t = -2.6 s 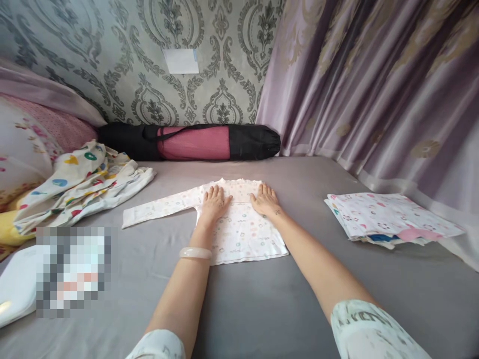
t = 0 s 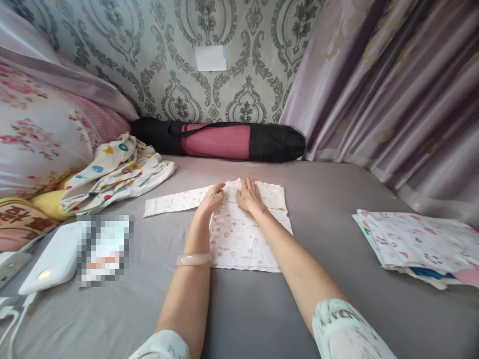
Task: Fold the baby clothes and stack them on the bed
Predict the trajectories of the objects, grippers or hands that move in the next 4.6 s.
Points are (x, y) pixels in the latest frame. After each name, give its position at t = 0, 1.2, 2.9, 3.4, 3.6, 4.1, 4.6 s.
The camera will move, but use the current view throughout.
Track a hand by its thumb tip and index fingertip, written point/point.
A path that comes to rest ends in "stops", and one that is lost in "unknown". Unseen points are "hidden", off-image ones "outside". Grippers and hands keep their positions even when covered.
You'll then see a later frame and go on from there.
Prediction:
left hand: (222, 191)/(226, 183) (239, 198)/(235, 189) (161, 201)/(155, 198) (159, 202)/(151, 201) unknown
right hand: (237, 190)/(242, 180) (260, 192)/(268, 185) (278, 255)/(266, 253) (248, 207)/(241, 210) (240, 196)/(232, 196) (213, 194)/(218, 184) (216, 191)/(218, 183)

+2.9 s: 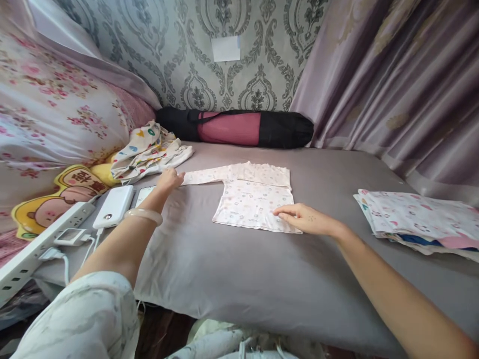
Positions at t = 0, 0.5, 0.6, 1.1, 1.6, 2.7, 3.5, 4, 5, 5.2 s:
right hand: (279, 215)/(270, 216) (256, 182)/(250, 185) (250, 174)/(243, 174) (227, 173)/(231, 166) (229, 170)/(231, 164) (272, 170)/(270, 162) (275, 172)/(273, 162) (256, 177)/(256, 170) (271, 178)/(270, 173) (268, 172)/(266, 166)

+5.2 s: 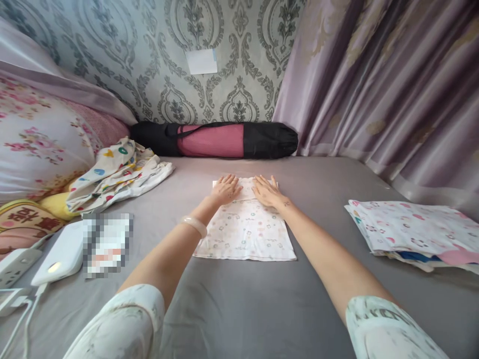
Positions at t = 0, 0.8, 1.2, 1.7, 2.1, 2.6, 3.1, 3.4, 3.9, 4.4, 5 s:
left hand: (240, 187)/(237, 179) (235, 187)/(231, 178) (231, 189)/(226, 181) (221, 206)/(215, 194) (222, 207)/(212, 192) (212, 206)/(208, 191) (210, 207)/(214, 191) (218, 207)/(222, 196) (220, 213)/(221, 199) (236, 246)/(238, 230) (243, 249)/(241, 251)
right hand: (254, 187)/(252, 180) (259, 186)/(261, 176) (261, 190)/(265, 181) (248, 190)/(251, 181) (233, 191)/(236, 181) (219, 193)/(220, 182) (215, 192)/(216, 182) (246, 192)/(251, 183) (260, 203)/(264, 191) (259, 232)/(254, 224) (250, 259)/(254, 253)

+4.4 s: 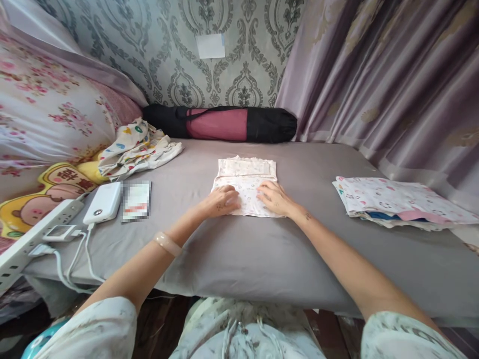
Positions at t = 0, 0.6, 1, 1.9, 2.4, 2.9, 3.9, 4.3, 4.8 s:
white patterned long-sleeve baby shirt: (245, 187) (246, 186) (246, 187) (249, 203) (249, 190) (249, 184) stops
left hand: (239, 205)/(240, 195) (244, 206)/(242, 209) (221, 209)/(229, 209) (199, 229)/(219, 225) (218, 180)/(216, 181) (220, 169)/(220, 169) (239, 174)/(239, 166) (245, 181)/(243, 172) (245, 181)/(243, 173)
right hand: (258, 195)/(254, 191) (250, 214)/(253, 211) (284, 209)/(269, 205) (304, 233)/(281, 230) (284, 185)/(283, 189) (282, 172)/(282, 174) (260, 172)/(262, 164) (248, 183)/(246, 172) (249, 181)/(248, 171)

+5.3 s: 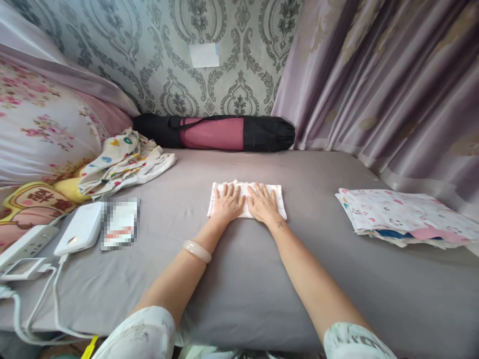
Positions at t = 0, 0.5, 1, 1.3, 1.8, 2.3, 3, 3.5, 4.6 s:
left hand: (244, 197)/(240, 187) (241, 195)/(233, 186) (231, 191)/(225, 183) (230, 194)/(221, 186) (224, 191)/(222, 184) (227, 193)/(224, 185) (224, 187)/(224, 181) (198, 179)/(208, 178) (195, 179)/(205, 179)
right hand: (249, 198)/(248, 187) (252, 196)/(254, 186) (261, 192)/(268, 183) (265, 193)/(275, 186) (260, 194)/(266, 183) (259, 195)/(265, 186) (246, 194)/(251, 184) (236, 194)/(242, 183) (217, 195)/(222, 186)

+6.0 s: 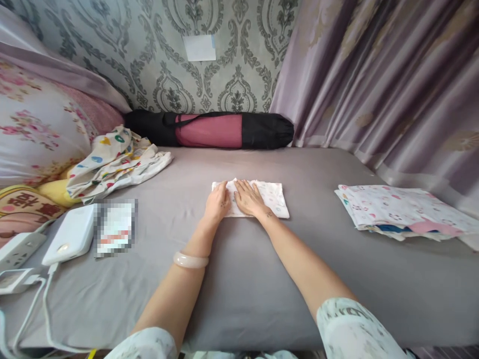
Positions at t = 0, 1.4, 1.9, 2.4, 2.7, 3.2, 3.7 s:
white patterned long-sleeve baby shirt: (249, 199) (249, 199) (249, 200) (250, 200) (256, 197) (264, 176) (256, 189)
left hand: (226, 192)/(229, 182) (240, 196)/(235, 188) (222, 187)/(224, 182) (221, 188)/(222, 183) (219, 183)/(220, 185) (226, 163)/(226, 164) (216, 196)/(225, 196)
right hand: (236, 192)/(235, 182) (268, 189)/(268, 184) (276, 186)/(272, 183) (277, 184)/(273, 183) (284, 180)/(280, 180) (296, 168)/(293, 164) (287, 198)/(280, 198)

